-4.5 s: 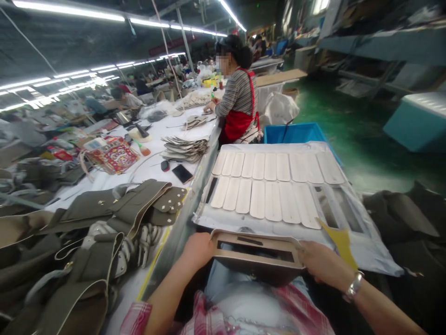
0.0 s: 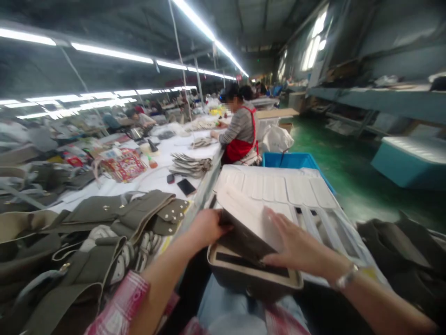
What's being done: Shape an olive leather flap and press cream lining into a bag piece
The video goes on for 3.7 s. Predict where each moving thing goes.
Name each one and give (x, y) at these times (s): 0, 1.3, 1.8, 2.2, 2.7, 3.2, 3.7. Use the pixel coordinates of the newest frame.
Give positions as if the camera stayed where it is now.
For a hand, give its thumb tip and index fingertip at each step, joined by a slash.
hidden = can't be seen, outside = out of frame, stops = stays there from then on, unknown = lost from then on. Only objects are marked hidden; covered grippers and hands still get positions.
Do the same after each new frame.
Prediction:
right hand: (270, 252)/(269, 208) (278, 253)/(279, 225) (265, 260)/(260, 235) (262, 271)/(249, 247) (267, 283)/(248, 255) (259, 278)/(243, 250) (269, 250)/(260, 237)

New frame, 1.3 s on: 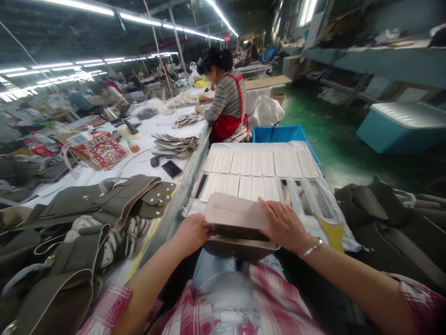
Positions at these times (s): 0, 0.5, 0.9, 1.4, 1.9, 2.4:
left hand: (211, 230)/(211, 228) (197, 229)/(191, 220) (195, 232)/(198, 224) (192, 233)/(194, 219) (195, 233)/(200, 229) (234, 233)/(230, 232)
right hand: (260, 224)/(260, 198) (248, 231)/(243, 209) (245, 241)/(232, 222) (250, 250)/(233, 228) (243, 247)/(229, 225) (251, 223)/(245, 211)

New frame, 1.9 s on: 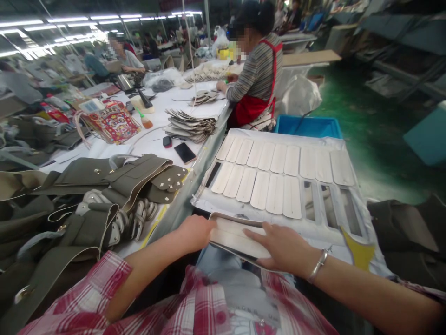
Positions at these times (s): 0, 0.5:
left hand: (206, 232)/(211, 228) (250, 241)/(246, 238)
right hand: (259, 259)/(245, 230) (277, 236)/(267, 218)

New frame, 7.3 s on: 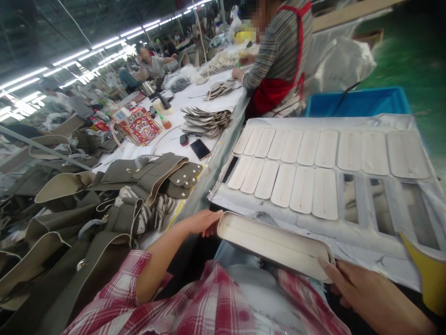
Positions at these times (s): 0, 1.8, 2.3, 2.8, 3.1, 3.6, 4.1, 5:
left hand: (224, 214)/(215, 231) (229, 224)/(217, 225) (225, 224)/(214, 225) (306, 283)/(314, 268) (305, 280)/(311, 266) (308, 286)/(307, 265) (308, 291)/(310, 263) (220, 214)/(218, 209)

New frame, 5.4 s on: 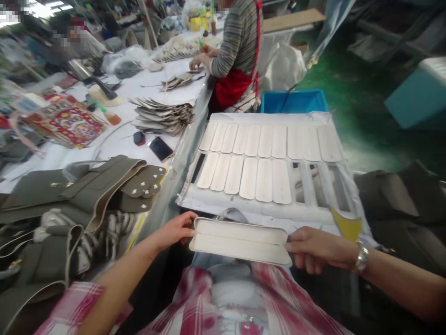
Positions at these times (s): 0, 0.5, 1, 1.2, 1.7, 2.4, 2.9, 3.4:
left hand: (196, 233)/(198, 223) (199, 231)/(205, 216) (257, 237)/(276, 235) (260, 239)/(273, 237) (262, 243)/(266, 242) (241, 235)/(252, 234) (216, 228)/(231, 226) (211, 230)/(225, 225)
right hand: (281, 247)/(295, 258) (281, 246)/(296, 256) (285, 239)/(278, 238) (287, 241)/(279, 243) (280, 240)/(280, 238) (265, 236)/(255, 234) (248, 229)/(241, 231) (222, 224)/(220, 231)

